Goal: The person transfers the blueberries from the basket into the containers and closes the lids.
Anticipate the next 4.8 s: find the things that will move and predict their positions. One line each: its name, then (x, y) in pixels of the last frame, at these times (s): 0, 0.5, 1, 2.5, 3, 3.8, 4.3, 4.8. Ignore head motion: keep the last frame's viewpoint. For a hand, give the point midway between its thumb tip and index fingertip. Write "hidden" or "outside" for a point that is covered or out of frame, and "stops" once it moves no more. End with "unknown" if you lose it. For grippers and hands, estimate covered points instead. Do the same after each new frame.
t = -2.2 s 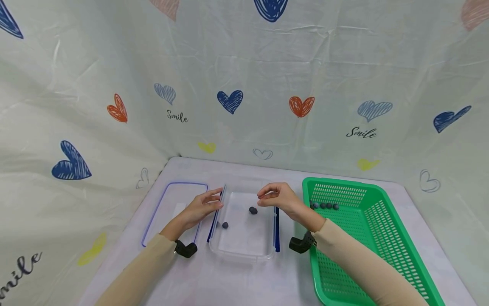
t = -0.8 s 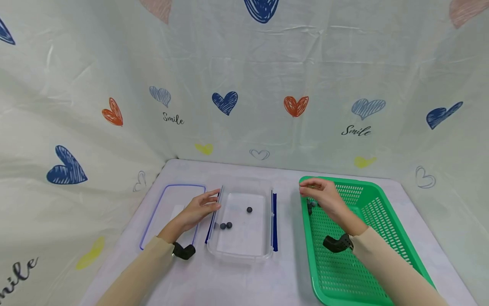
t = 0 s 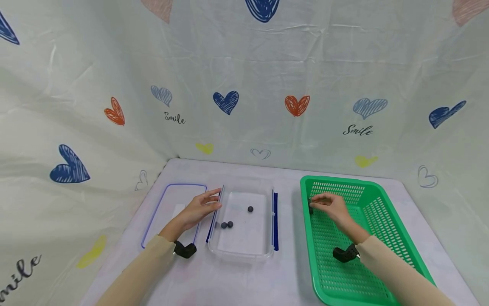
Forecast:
dark blueberry: (311, 211) (311, 211) (311, 211) (312, 210) (313, 209) (319, 206) (326, 202) (328, 197)
right hand: (311, 204) (311, 209) (312, 212) (311, 214) (313, 212) (319, 209) (325, 205) (330, 200)

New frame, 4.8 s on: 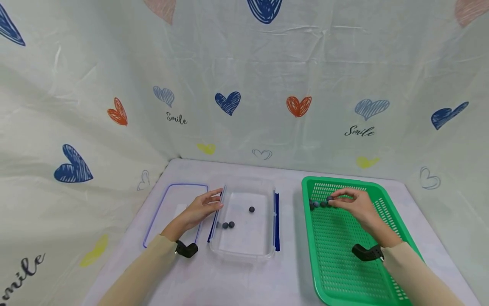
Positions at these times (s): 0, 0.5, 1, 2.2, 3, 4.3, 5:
dark blueberry: (329, 198) (327, 195) (319, 193) (286, 192) (269, 199) (251, 239) (251, 239)
right hand: (331, 201) (329, 198) (323, 195) (287, 194) (270, 201) (293, 191) (313, 194)

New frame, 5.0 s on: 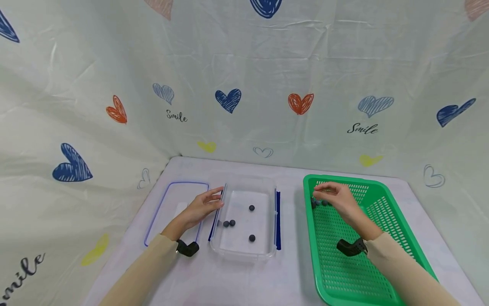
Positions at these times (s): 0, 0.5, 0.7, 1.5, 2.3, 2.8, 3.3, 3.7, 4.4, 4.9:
dark blueberry: (314, 205) (314, 205) (314, 205) (314, 205) (314, 204) (315, 204) (319, 202) (321, 198) (311, 190) (298, 191)
right hand: (314, 193) (314, 200) (315, 201) (314, 208) (314, 207) (315, 208) (320, 204) (322, 199) (313, 192) (299, 192)

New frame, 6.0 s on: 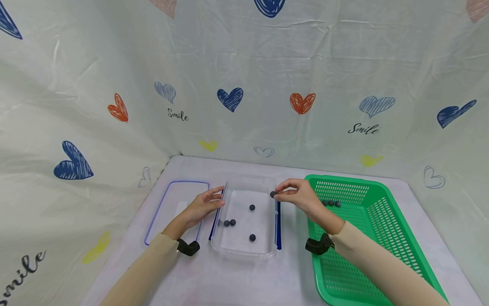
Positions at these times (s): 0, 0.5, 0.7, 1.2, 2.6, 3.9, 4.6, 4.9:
dark blueberry: (273, 194) (256, 190) stops
right hand: (274, 195) (275, 195) (278, 194) (293, 191) (329, 191) (339, 201) stops

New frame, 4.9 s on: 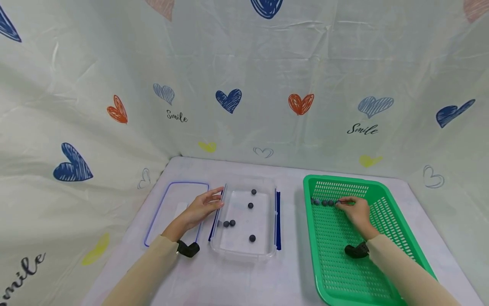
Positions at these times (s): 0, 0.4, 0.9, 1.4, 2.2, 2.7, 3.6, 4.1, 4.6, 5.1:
dark blueberry: (338, 203) (339, 198) (335, 190) (322, 189) (294, 191) (281, 193) (250, 216) stops
right hand: (339, 204) (340, 200) (335, 191) (322, 190) (295, 192) (280, 195) (270, 194) (288, 191) (311, 192) (325, 193)

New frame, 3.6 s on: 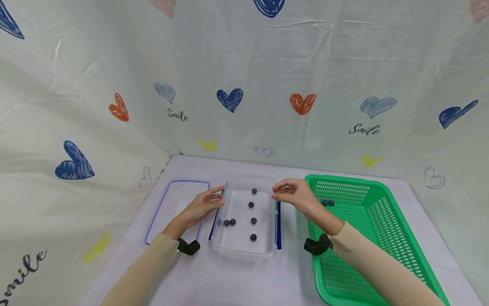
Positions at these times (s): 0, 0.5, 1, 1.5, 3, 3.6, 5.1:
right hand: (271, 195) (289, 191) (312, 192) (326, 193) (333, 204) (332, 205) unknown

